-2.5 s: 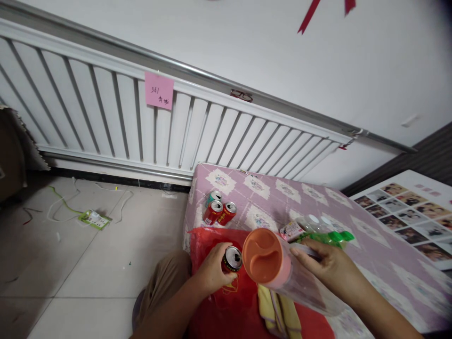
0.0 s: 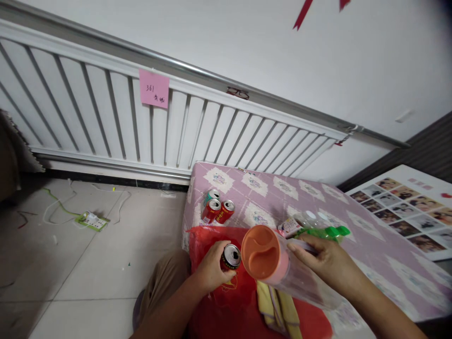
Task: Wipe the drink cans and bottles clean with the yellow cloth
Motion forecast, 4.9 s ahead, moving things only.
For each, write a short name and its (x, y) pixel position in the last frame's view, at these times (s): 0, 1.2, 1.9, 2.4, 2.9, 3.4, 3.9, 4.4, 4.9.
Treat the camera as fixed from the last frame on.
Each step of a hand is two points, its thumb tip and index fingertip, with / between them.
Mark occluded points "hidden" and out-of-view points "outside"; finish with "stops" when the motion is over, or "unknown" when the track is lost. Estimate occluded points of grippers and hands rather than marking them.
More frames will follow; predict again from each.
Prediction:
clear pitcher with orange lid: (287, 266) hidden (287, 267) (287, 267) (288, 266) (287, 266) (286, 266) (283, 268) (289, 241)

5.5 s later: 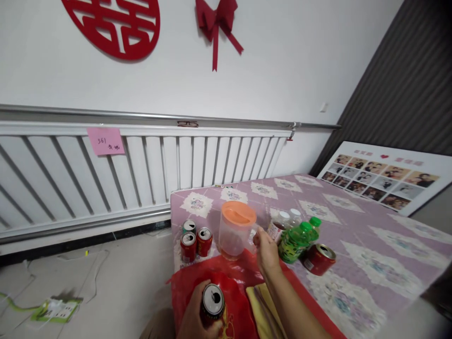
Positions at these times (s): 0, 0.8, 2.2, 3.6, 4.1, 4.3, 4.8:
yellow cloth: (263, 312) (263, 312) outside (268, 325) (255, 328) (258, 331) (256, 326)
left hand: (211, 324)/(209, 282) (211, 317)/(207, 281) (211, 313)/(208, 280) (209, 318)/(205, 281) (225, 327)/(218, 294) (221, 330)/(216, 293) (220, 330)/(211, 286)
right hand: (259, 227)/(258, 240) (267, 278)/(264, 265) (264, 327)/(256, 290) (254, 305)/(247, 274) (241, 319)/(231, 291) (238, 319)/(228, 298) (240, 320)/(229, 303)

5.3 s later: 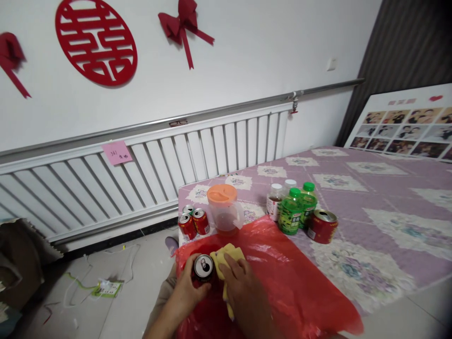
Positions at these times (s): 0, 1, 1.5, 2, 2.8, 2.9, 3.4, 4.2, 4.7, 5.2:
yellow cloth: (230, 271) (237, 282) (236, 279) (233, 272) (232, 273) (236, 277) (232, 274) stops
right hand: (226, 277)/(217, 265) (226, 282)/(215, 270) (224, 282)/(216, 267) (229, 279)/(216, 266) (229, 280)/(217, 266) (230, 280)/(217, 267) (232, 295)/(223, 261) (240, 309)/(222, 266) (238, 290)/(224, 259) (238, 292)/(217, 270)

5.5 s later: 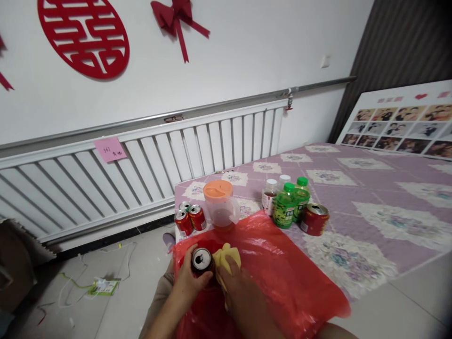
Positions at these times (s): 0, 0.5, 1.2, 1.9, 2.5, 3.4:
right hand: (238, 287)/(215, 260) (233, 284)/(215, 262) stops

